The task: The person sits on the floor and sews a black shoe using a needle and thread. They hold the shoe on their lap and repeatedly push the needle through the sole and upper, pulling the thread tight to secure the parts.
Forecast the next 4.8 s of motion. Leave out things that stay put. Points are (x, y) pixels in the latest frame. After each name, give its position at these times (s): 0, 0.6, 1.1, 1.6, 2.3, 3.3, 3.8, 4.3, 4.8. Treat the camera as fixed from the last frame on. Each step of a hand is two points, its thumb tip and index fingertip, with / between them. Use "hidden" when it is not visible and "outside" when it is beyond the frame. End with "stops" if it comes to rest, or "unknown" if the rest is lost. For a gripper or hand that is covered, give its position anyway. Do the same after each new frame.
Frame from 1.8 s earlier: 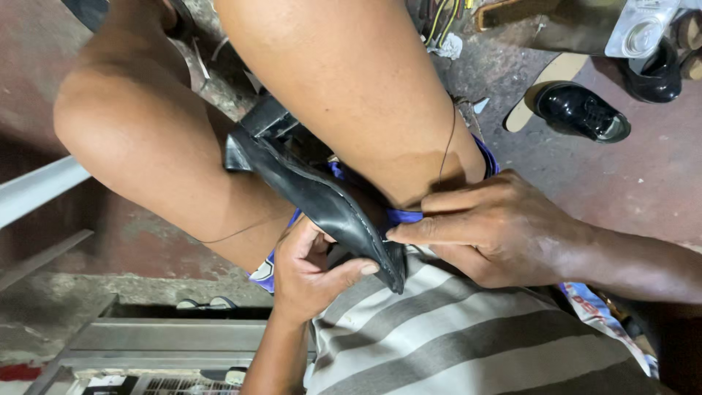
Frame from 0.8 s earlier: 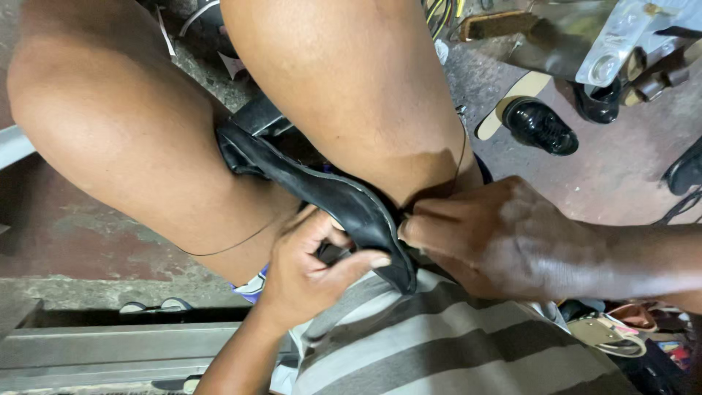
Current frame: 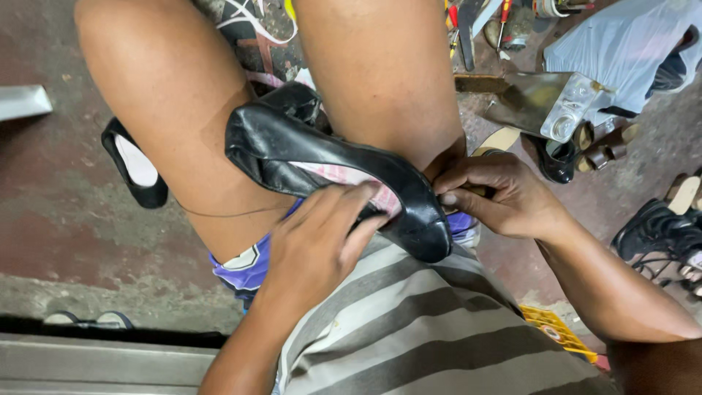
black block-heeled shoe: (335, 165) (334, 170) (339, 176) (339, 174) (340, 173) (387, 157) (380, 162) (356, 173) (369, 153)
black sewing thread: (230, 214) (240, 218) (248, 212) (255, 208) (255, 214) (294, 186) (284, 190) (445, 199) (278, 194)
left hand: (379, 222)/(368, 191) (379, 219)/(384, 208) (386, 221)/(392, 210) (391, 220)/(385, 216) (414, 237)/(394, 218) (452, 216)/(464, 192) (461, 250)/(485, 152) (450, 258)/(450, 155) (446, 233)/(463, 183)
right hand: (448, 198)/(443, 196) (463, 222)/(442, 204) (455, 222)/(439, 208) (462, 225)/(445, 206) (442, 222)/(476, 213) (487, 277)/(486, 269) (449, 237)/(449, 237) (580, 95)/(588, 65) (467, 219)/(448, 188)

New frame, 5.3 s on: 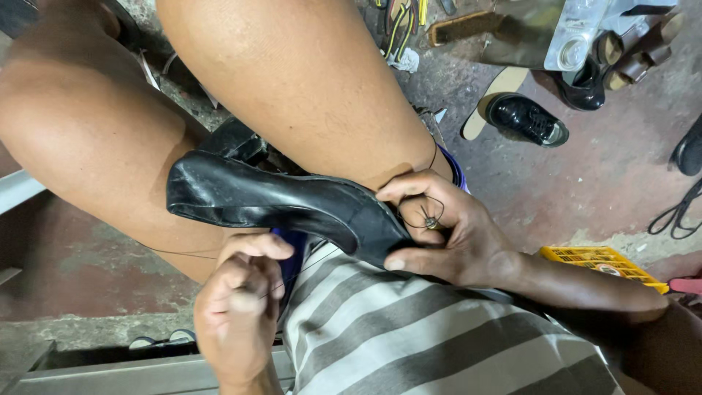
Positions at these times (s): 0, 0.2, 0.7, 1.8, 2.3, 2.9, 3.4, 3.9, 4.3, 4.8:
black block-heeled shoe: (291, 200) (290, 199) (283, 205) (288, 207) (334, 194) (324, 203) (285, 219) (290, 240) (288, 228) (284, 212)
wooden-handled sewing awl: (431, 222) (428, 222) (417, 224) (416, 225) (492, 166) hidden hidden (376, 311) (369, 291) (377, 240)
black sewing thread: (192, 255) (179, 250) (233, 268) (213, 252) (240, 245) (236, 248) (404, 192) (416, 171) stops
left hand: (247, 295)/(266, 296) (308, 264)/(301, 257) (182, 267)/(179, 291) (323, 253)/(309, 281) (388, 245)/(371, 244) (370, 246)/(354, 249) (347, 274)/(341, 251) (321, 319)/(327, 282) (329, 299)/(331, 262) (368, 269)/(346, 240)
right hand: (392, 264)/(382, 196) (384, 262)/(377, 198) (377, 262)/(369, 201) (404, 261)/(399, 203) (488, 194)/(470, 201) (438, 191)/(441, 205) (434, 191)/(412, 180) (418, 297)/(383, 293) (413, 291)/(380, 278) (428, 241)/(389, 230)

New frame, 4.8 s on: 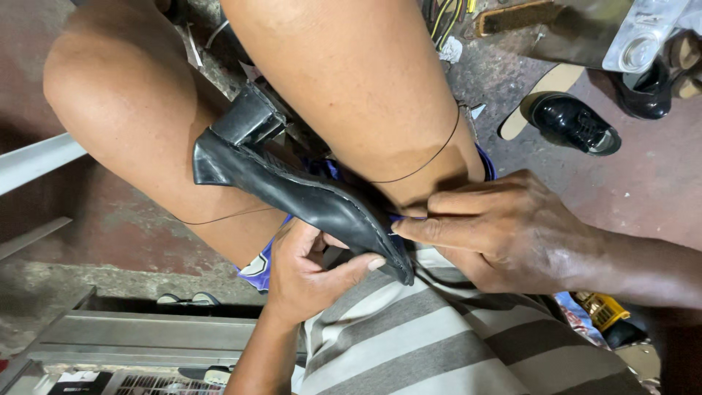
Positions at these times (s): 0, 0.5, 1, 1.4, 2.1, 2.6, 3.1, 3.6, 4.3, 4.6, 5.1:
black block-heeled shoe: (302, 195) (301, 194) (299, 189) (301, 185) (317, 190) (327, 172) (319, 176) (312, 185) (311, 187) (309, 184) (313, 181)
black sewing thread: (428, 162) (428, 162) (428, 162) (428, 162) (206, 230) (221, 251) (214, 241) (232, 232) (431, 165) (431, 167) (430, 160)
left hand: (380, 260)/(361, 229) (390, 256)/(357, 236) (399, 242)/(363, 223) (402, 238)/(368, 222) (282, 240)/(284, 230) (337, 244)/(324, 218) (309, 232)/(331, 231) (364, 233)/(366, 229) (370, 233)/(359, 236) (379, 242)/(366, 229) (376, 250)/(331, 222)
right hand: (445, 239)/(406, 223) (456, 245)/(414, 224) (466, 240)/(418, 209) (456, 236)/(428, 215) (455, 212)/(433, 206) (454, 200)/(441, 194) (461, 218)/(430, 209) (451, 232)/(415, 213) (436, 222)/(442, 205) (425, 231)/(472, 208) (468, 225)/(496, 206)

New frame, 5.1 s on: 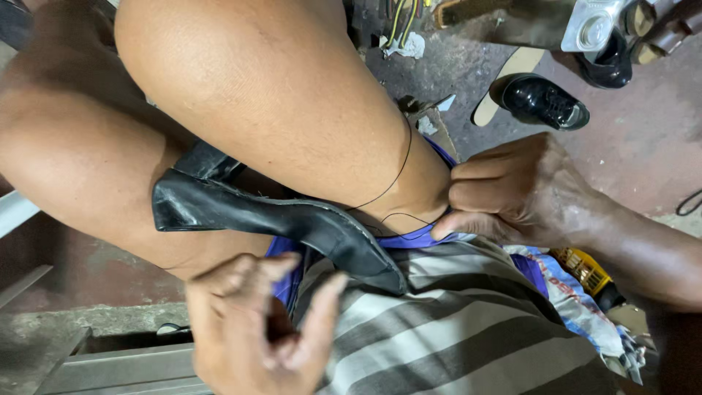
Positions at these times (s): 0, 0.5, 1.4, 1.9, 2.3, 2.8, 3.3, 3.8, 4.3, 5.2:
black block-heeled shoe: (278, 217) (276, 213) (267, 221) (270, 220) (281, 219) (279, 213) (278, 212) (278, 219) (276, 221) (294, 223)
wooden-handled sewing awl: hidden (446, 236) hidden hidden (470, 222) (408, 237) (407, 241) hidden hidden hidden
black sewing thread: (397, 178) (399, 180) (391, 203) (406, 190) (404, 199) (223, 271) (216, 261) (213, 262) (410, 220) (415, 154)
left hand: (351, 277)/(299, 258) (367, 253)/(364, 237) (402, 291)/(360, 187) (407, 278)/(357, 175) (295, 259)/(284, 243) (188, 271)/(205, 314) (337, 260)/(318, 249) (334, 245)/(318, 268) (334, 256)/(330, 248) (340, 255)/(334, 258)
right hand: (442, 239)/(470, 214) (411, 266)/(394, 230) (426, 186)/(433, 188) (449, 215)/(423, 185) (444, 235)/(416, 185) (367, 275)/(357, 212) (369, 284)/(351, 209) (395, 284)/(372, 199) (434, 199)/(430, 216) (361, 219)/(381, 230)

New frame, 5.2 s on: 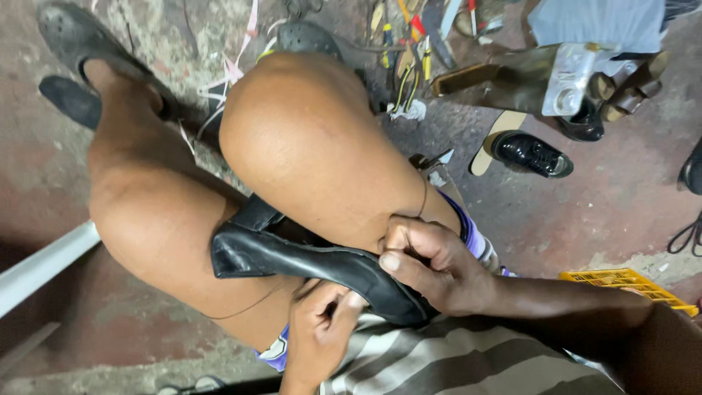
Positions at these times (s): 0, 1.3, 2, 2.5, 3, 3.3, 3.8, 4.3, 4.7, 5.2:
black block-heeled shoe: (318, 266) (292, 252) (328, 237) (317, 199) (316, 208) (314, 231) (352, 243) (347, 186) (335, 150) (266, 177)
wooden-handled sewing awl: hidden hidden (381, 172) (369, 119) (378, 139) (369, 143) (370, 176) (363, 168) (359, 163) (354, 158)
black sewing thread: (422, 203) (392, 248) (227, 320) stops
left hand: (360, 294)/(354, 297) (251, 305)/(286, 270) (345, 290)/(338, 239) (371, 255)/(352, 249) (365, 275)/(347, 237) (336, 280)/(348, 251) (343, 271)/(347, 270) (218, 250)/(199, 227) (304, 285)/(253, 226) (245, 226)/(226, 206)
right hand: (383, 261)/(400, 270) (441, 265)/(429, 262) (337, 207)/(325, 138) (346, 144)/(329, 117) (347, 152)/(332, 124) (339, 160)/(326, 134) (343, 140)/(316, 139) (329, 158)/(315, 180) (329, 116)/(307, 132) (334, 112)/(320, 135)

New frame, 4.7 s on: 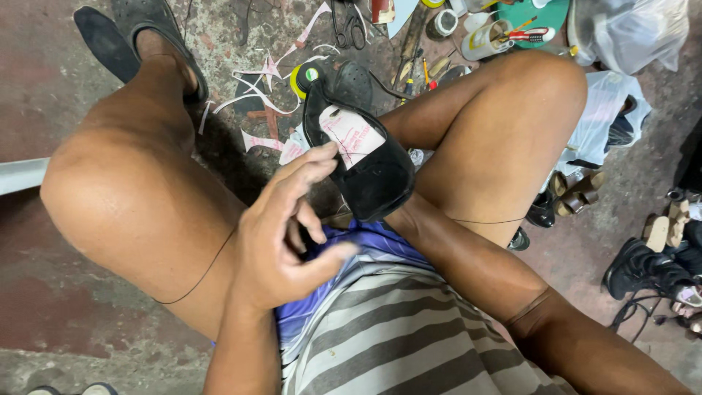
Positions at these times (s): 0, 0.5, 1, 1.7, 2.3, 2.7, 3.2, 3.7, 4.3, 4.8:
black block-heeled shoe: (360, 154) (305, 146) (304, 152) (345, 174) (357, 176) (361, 179) (351, 183) (347, 193) (329, 231) (331, 232)
wooden-handled sewing awl: (383, 167) (374, 166) (386, 166) (416, 121) (398, 187) (378, 259) (375, 254) (383, 254) hidden hidden
left hand: (340, 234)/(318, 162) (294, 169)/(276, 150) (314, 178)/(275, 150) (311, 171)/(344, 178) (328, 216)/(340, 186) (331, 243)/(341, 194) (342, 241)/(346, 211) (364, 249)/(354, 246) (363, 279)/(361, 267) (383, 281)/(379, 261)
right hand: (365, 124)/(342, 130) (373, 120)/(350, 137) (381, 121)/(367, 120) (388, 114)/(380, 105) (482, 165)/(465, 170) (412, 272)/(398, 251) (414, 277)/(391, 250) (424, 280)/(399, 249) (435, 273)/(404, 264) (448, 291)/(412, 264)

